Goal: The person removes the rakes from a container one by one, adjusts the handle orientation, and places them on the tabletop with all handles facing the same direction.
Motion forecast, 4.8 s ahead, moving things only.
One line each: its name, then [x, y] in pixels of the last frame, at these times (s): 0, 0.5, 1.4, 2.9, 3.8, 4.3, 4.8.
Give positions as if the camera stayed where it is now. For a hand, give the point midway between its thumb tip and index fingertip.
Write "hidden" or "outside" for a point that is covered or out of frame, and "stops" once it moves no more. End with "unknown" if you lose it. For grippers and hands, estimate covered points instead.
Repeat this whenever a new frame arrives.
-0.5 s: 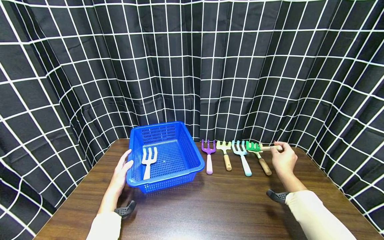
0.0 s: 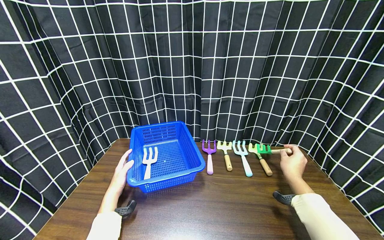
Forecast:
green rake with wooden handle: [272, 151] [279, 154] [284, 159] [278, 159] stops
right hand: [289, 148] [293, 152] [298, 161] [290, 168] [294, 167] [296, 165] [281, 158]

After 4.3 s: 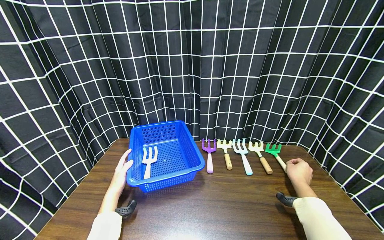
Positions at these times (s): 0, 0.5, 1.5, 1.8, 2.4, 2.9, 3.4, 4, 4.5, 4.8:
right hand: [296, 164] [281, 156] [245, 159] [233, 162] [219, 161] [203, 159] [193, 154] [182, 149] [171, 153] [163, 157]

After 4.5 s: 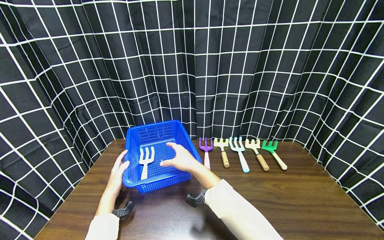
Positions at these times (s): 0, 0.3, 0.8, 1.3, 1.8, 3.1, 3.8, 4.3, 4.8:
white and pale blue rake: [146, 164] [146, 164] [146, 164] [146, 164] [146, 164] [149, 164] [150, 162] [151, 159] [151, 156]
right hand: [167, 153] [159, 157] [151, 160] [142, 167] [141, 173] [144, 174] [147, 173] [149, 165] [155, 161]

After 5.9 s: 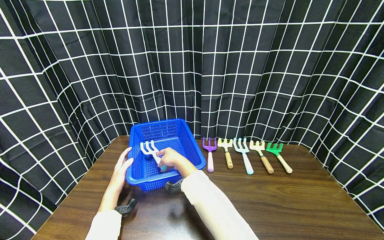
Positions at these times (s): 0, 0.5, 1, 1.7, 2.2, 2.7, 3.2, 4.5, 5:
white and pale blue rake: [154, 155] [155, 146] [165, 136] [180, 136] [195, 137] [210, 139] [229, 143] [260, 147] [266, 149]
right hand: [161, 162] [163, 154] [172, 144] [192, 146] [206, 148] [221, 151] [239, 154] [269, 157] [277, 158]

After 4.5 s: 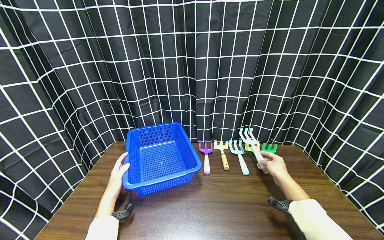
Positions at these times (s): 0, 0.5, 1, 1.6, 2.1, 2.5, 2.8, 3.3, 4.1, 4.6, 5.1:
white and pale blue rake: [254, 148] [260, 150] [271, 150] [282, 151] [291, 154] [295, 157] [296, 160] stops
right hand: [263, 157] [271, 159] [282, 160] [293, 161] [302, 163] [308, 166] [310, 168] [312, 168] [314, 171] stops

